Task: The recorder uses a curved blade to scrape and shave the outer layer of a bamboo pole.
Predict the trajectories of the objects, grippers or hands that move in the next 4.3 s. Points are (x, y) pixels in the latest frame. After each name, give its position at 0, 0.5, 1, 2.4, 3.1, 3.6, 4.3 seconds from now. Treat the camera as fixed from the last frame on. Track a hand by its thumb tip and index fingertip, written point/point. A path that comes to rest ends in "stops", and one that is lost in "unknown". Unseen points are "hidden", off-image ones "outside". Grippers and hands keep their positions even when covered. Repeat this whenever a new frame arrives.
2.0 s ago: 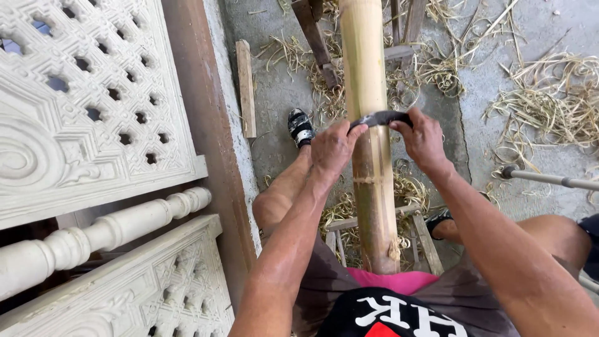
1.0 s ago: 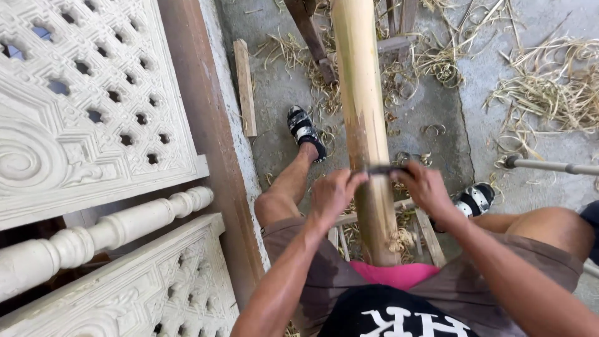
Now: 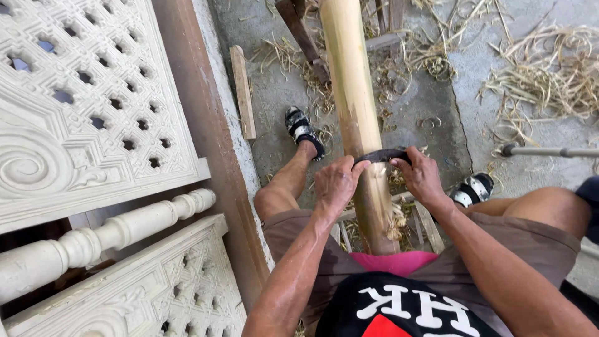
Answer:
curved dark blade: (380, 154) (375, 165) (363, 78) (356, 73) (373, 166) (376, 155) (377, 178)
left hand: (369, 165)/(352, 173) (363, 171)/(350, 176) (349, 85)/(335, 96) (340, 84)/(326, 97) (359, 177)/(343, 188) (363, 169)/(348, 178) (362, 187)/(351, 193)
right hand: (393, 162)/(406, 163) (390, 170)/(399, 173) (378, 80)/(387, 84) (372, 77)/(380, 76) (389, 166)/(402, 171) (389, 159)/(396, 156) (395, 181)/(405, 183)

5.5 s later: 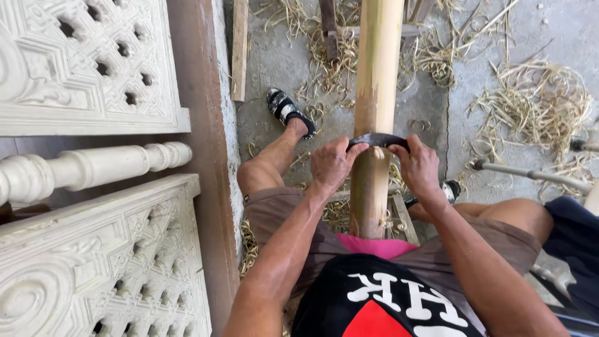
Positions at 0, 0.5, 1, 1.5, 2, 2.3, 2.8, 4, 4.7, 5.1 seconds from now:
curved dark blade: (377, 139) (376, 168) (376, 59) (377, 142) (371, 182) (378, 69) (376, 112) (377, 200) (378, 180) (380, 169)
left hand: (367, 147)/(346, 154) (365, 171)/(345, 177) (365, 66)/(347, 74) (365, 147)/(346, 153) (356, 184)/(339, 191) (365, 77)/(350, 87) (360, 120)/(345, 126) (369, 206)/(351, 203) (367, 188)/(350, 192) (370, 176)/(350, 182)
right hand: (391, 147)/(408, 153) (393, 178)/(401, 185) (394, 66)/(407, 73) (391, 149)/(409, 153) (391, 194)/(401, 202) (394, 75)/(406, 84) (396, 118)/(410, 128) (397, 210)/(404, 214) (398, 185)/(404, 192) (397, 176)/(404, 179)

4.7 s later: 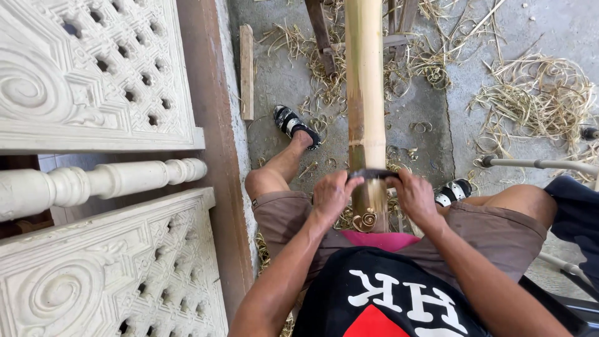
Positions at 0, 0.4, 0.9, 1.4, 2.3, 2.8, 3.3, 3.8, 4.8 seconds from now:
curved dark blade: (372, 173) (372, 162) (371, 208) (303, 158) (314, 173) (280, 117) (336, 110) (356, 113) (357, 100)
thick bamboo pole: (365, 82) (365, 82) (365, 82) (363, 80) (357, 75) (363, 80) (364, 81) (351, 82) (351, 82)
left hand: (362, 182)/(346, 187) (362, 169)/(345, 176) (364, 212)/(344, 213) (310, 170)/(314, 177) (318, 185)/(327, 192) (273, 144)/(284, 153) (319, 128)/(321, 147) (345, 120)/(325, 133) (347, 106)/(326, 112)
right hand: (392, 177)/(399, 184) (389, 167)/(396, 170) (395, 212)/(400, 214) (370, 171)/(392, 164) (347, 163)/(371, 156) (350, 162)/(382, 153) (354, 168)/(384, 156) (376, 120)/(378, 115) (370, 109)/(379, 113)

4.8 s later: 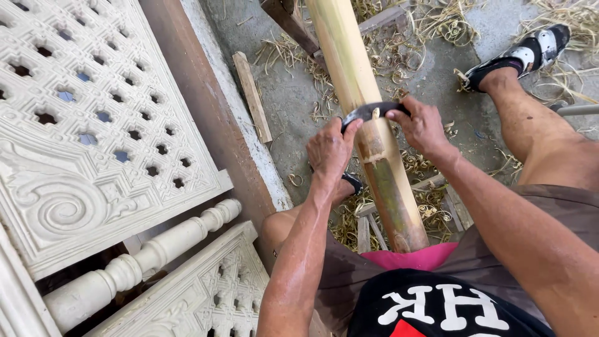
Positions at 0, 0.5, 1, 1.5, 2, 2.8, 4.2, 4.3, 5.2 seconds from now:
curved dark blade: (371, 110) (387, 145) (388, 194) (350, 51) (372, 114) (397, 220) (378, 142) (377, 139) (383, 153)
left hand: (360, 122)/(341, 134) (378, 156)/(358, 168) (382, 205)/(361, 217) (338, 66)/(326, 84) (362, 130)/(346, 142) (390, 225)/(369, 232) (370, 152)/(350, 164) (369, 153)/(350, 165) (373, 164)/(353, 176)
right hand: (388, 114)/(401, 113) (407, 147)/(418, 151) (413, 198)/(423, 200) (370, 53)/(380, 53) (392, 116)/(407, 116) (423, 219)/(437, 222) (398, 142)/(418, 144) (398, 144)/(417, 144) (400, 158)/(418, 160)

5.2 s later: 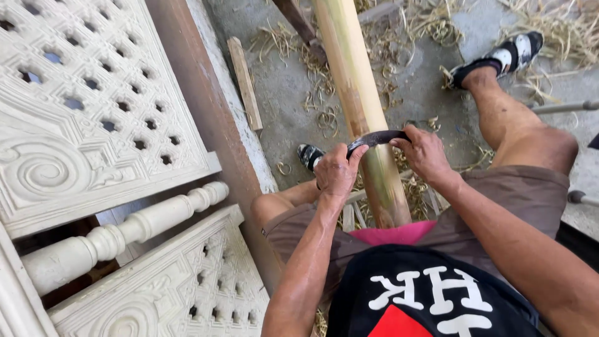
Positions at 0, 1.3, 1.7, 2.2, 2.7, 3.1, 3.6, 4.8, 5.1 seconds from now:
curved dark blade: (375, 138) (382, 135) (392, 202) (366, 94) (362, 70) (381, 124) (397, 206) (384, 137) (402, 206)
left hand: (366, 148)/(346, 159) (375, 146)/(355, 157) (386, 205)/(366, 211) (353, 105)/(340, 121) (351, 83)/(337, 99) (372, 135)/(353, 148) (387, 211)/(365, 216) (375, 148)/(356, 156) (390, 212)/(369, 217)
right hand: (392, 144)/(408, 146) (397, 139)/(409, 139) (412, 210)/(423, 210) (386, 92)/(398, 96) (380, 70)/(398, 70) (402, 125)/(419, 125) (426, 215)/(433, 212) (404, 139)/(426, 140) (427, 217)/(443, 218)

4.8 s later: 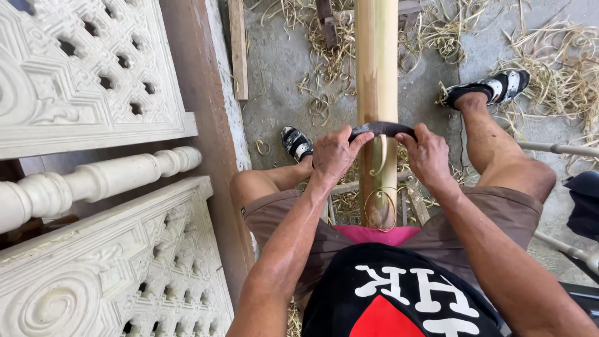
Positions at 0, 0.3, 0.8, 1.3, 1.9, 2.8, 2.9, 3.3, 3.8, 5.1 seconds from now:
curved dark blade: (380, 128) (379, 200) (367, 62) (371, 80) (373, 179) (365, 61) (366, 77) (366, 123) (367, 166) (380, 124)
left hand: (372, 136)/(349, 141) (371, 203)/(347, 205) (355, 69)/(340, 79) (359, 88)/(343, 97) (365, 184)/(344, 188) (354, 71)/(340, 81) (355, 87)/(341, 95) (357, 132)/(340, 140) (359, 177)/(341, 178) (374, 132)/(351, 138)
right hand: (398, 135)/(416, 141) (397, 214)/(411, 218) (385, 64)/(400, 71) (390, 83)/(405, 90) (392, 184)/(405, 191) (381, 63)/(399, 69) (382, 80)/(400, 86) (381, 129)/(400, 135) (383, 174)/(400, 178) (394, 129)/(410, 131)

